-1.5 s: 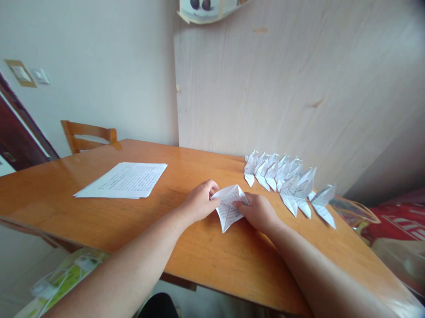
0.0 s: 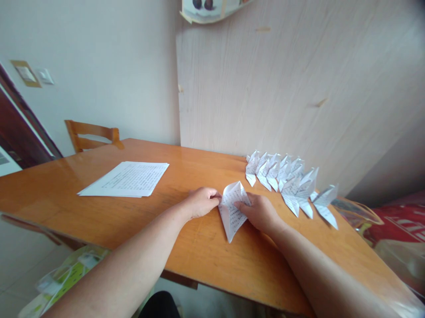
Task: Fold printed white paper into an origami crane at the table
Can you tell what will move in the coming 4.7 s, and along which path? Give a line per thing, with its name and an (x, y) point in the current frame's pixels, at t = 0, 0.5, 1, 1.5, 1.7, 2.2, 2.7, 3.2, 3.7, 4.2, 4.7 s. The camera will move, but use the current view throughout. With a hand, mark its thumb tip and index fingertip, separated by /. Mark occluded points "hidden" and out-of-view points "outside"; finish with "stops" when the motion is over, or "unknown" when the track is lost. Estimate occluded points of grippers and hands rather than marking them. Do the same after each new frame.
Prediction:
left hand: (222, 202)/(223, 203) (223, 204)/(222, 204) (223, 206)/(220, 205) (223, 206)/(222, 205) (223, 206)/(222, 204) (223, 206)/(221, 204) (222, 206)/(220, 204) (222, 207)/(220, 205) (221, 206)/(220, 201) (225, 207)/(233, 209) (230, 210)/(239, 212)
right hand: (237, 204)/(238, 204) (237, 204)/(239, 206) (237, 197)/(239, 204) (236, 195)/(236, 194) (238, 193)/(236, 192) (241, 191)/(240, 193) (252, 191)/(253, 200) (252, 213)/(250, 215) (252, 214)/(251, 216) (251, 214)/(250, 216) (249, 213)/(250, 216)

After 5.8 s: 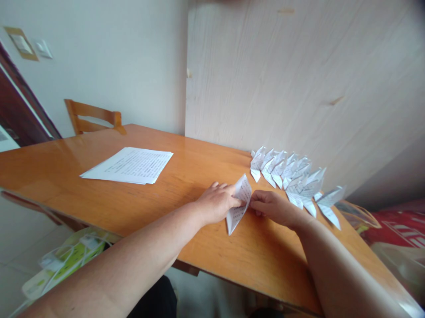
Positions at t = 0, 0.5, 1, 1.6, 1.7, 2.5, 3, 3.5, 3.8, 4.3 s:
left hand: (236, 206)/(244, 208) (230, 200)/(237, 202) (236, 202)/(235, 200) (237, 212)/(235, 206) (237, 212)/(235, 207) (225, 195)/(226, 200) (223, 191)/(226, 196) (229, 196)/(227, 198) (229, 199)/(227, 199) (233, 205)/(228, 200)
right hand: (252, 206)/(252, 209) (248, 205)/(251, 208) (246, 204)/(251, 207) (253, 191)/(250, 184) (253, 192)/(249, 184) (257, 202)/(250, 197) (255, 201)/(250, 202) (252, 202)/(249, 202) (261, 191)/(257, 186) (256, 197)/(255, 187)

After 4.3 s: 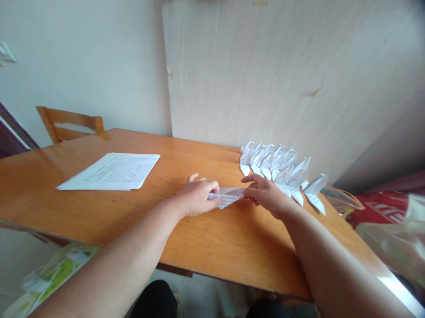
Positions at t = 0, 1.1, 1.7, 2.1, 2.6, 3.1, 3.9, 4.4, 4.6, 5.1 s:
folded printed white paper: (225, 196) (221, 197) (219, 197) (220, 196) (224, 197) (224, 211) (223, 217) (225, 214) (223, 215) (221, 216)
left hand: (222, 203)/(216, 198) (212, 190)/(212, 194) (213, 189)/(209, 193) (212, 191)/(211, 194) (229, 202)/(217, 206) (227, 187)/(223, 183) (225, 186)/(222, 187) (225, 184)/(221, 186) stops
right hand: (244, 193)/(243, 183) (242, 195)/(240, 194) (244, 197)/(241, 198) (238, 197)/(240, 202) (234, 188)/(238, 198) (232, 195)/(234, 201) (230, 193)/(233, 197) (231, 190)/(231, 197) (228, 192)/(230, 202) (225, 195)/(231, 206)

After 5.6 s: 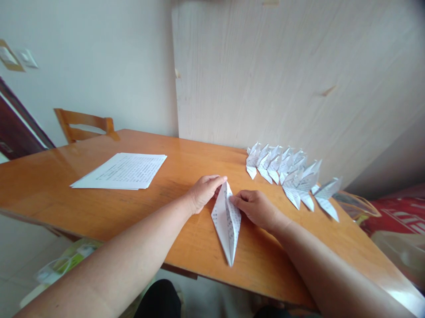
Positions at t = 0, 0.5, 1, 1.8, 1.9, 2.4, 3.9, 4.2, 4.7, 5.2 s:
folded printed white paper: (226, 220) (227, 222) (228, 223) (220, 232) (220, 231) (230, 208) (240, 200) stops
left hand: (229, 180)/(226, 190) (229, 183)/(226, 182) (230, 195)/(234, 195) (231, 199)/(232, 200) (230, 198)/(232, 198) (228, 190)/(229, 194) (233, 204)/(232, 206) (232, 205)/(246, 202) (236, 210)/(246, 204) (234, 208)/(245, 206)
right hand: (231, 199)/(238, 209) (231, 200)/(237, 210) (233, 199)/(238, 207) (228, 225)/(227, 223) (227, 226)/(225, 222) (234, 208)/(233, 209) (252, 191)/(253, 196) (252, 195)/(256, 198) (256, 191)/(258, 196) (257, 198)/(257, 196)

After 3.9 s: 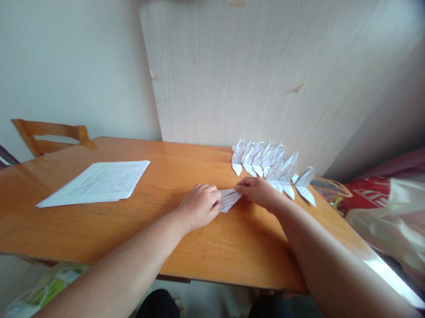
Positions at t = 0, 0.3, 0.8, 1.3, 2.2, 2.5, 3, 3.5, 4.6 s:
left hand: (219, 204)/(219, 206) (219, 204)/(232, 200) (223, 209)/(232, 202) (221, 208)/(231, 204) (224, 204)/(234, 201) (224, 202)/(230, 203) (224, 206)/(229, 204) (217, 208)/(228, 207) (210, 200)/(221, 202)
right hand: (237, 188)/(238, 193) (238, 192)/(242, 195) (241, 187)/(244, 193) (243, 194)/(243, 193) (232, 206)/(228, 202) (233, 204)/(229, 200) (231, 204)/(228, 205) (230, 206)/(227, 207) (228, 191)/(225, 192)

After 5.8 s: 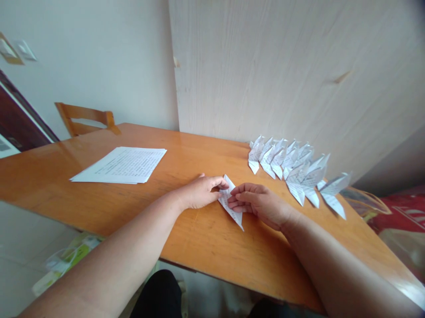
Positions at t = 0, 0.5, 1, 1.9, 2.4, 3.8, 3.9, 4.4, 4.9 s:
left hand: (221, 195)/(230, 192) (221, 197)/(229, 192) (228, 200)/(230, 194) (229, 204)/(230, 198) (229, 207)/(230, 198) (229, 216)/(231, 196) (228, 216)/(231, 196) (229, 217)/(231, 195) (230, 220)/(231, 193)
right hand: (235, 197)/(233, 196) (235, 198)/(232, 197) (235, 201)/(231, 198) (235, 205)/(232, 204) (235, 207)/(231, 206) (233, 211)/(230, 213) (233, 212)/(230, 215) (237, 218)/(231, 220) (245, 193)/(241, 194)

